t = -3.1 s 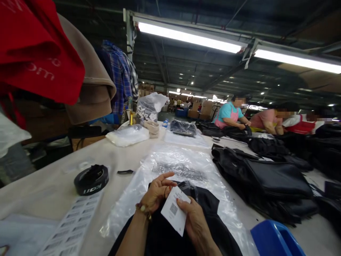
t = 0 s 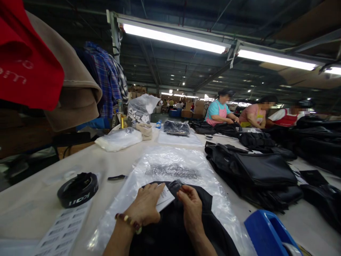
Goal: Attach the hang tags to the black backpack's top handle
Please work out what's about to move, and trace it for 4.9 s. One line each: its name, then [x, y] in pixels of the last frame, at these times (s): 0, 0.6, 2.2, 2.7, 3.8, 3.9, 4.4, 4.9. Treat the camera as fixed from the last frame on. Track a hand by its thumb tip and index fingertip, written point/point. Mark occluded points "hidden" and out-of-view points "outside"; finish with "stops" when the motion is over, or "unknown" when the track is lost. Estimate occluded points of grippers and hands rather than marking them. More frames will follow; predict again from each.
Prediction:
black and white hang tags: [164, 198] [156, 198] [183, 210] [178, 218] [175, 230] [177, 229] [174, 226] [167, 224]
left hand: [154, 218]/[164, 185] [145, 218]/[156, 188] [179, 205]/[172, 188] [173, 199]/[170, 188] [178, 197]/[176, 185] [178, 197]/[176, 186] [177, 198]/[174, 186] [178, 188]/[173, 179]
right hand: [180, 191]/[183, 188] [175, 193]/[174, 192] [187, 186]/[181, 191] [178, 201]/[182, 198] [179, 212]/[179, 204] [179, 213]/[180, 204] [176, 221]/[178, 203] [174, 228]/[177, 207]

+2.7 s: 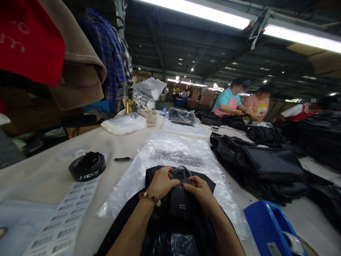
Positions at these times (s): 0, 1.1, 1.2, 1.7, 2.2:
black and white hang tags: [181, 200] [177, 209] [179, 209] [176, 206] [170, 204]
left hand: [177, 183]/[174, 173] [182, 181]/[180, 171] [181, 181]/[179, 171] [180, 182]/[178, 171] [182, 173]/[177, 165]
right hand: [182, 185]/[185, 182] [182, 195]/[182, 188] [181, 195]/[183, 187] [179, 202]/[181, 186] [177, 207]/[180, 190]

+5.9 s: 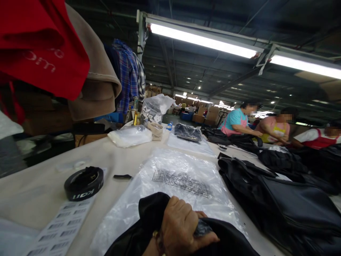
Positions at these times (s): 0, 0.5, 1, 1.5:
black backpack: [178, 238] [167, 240] [162, 241] [174, 243]
left hand: [219, 238]/[198, 225] [215, 234]/[194, 223] [214, 237]/[193, 223] [199, 212]/[190, 214]

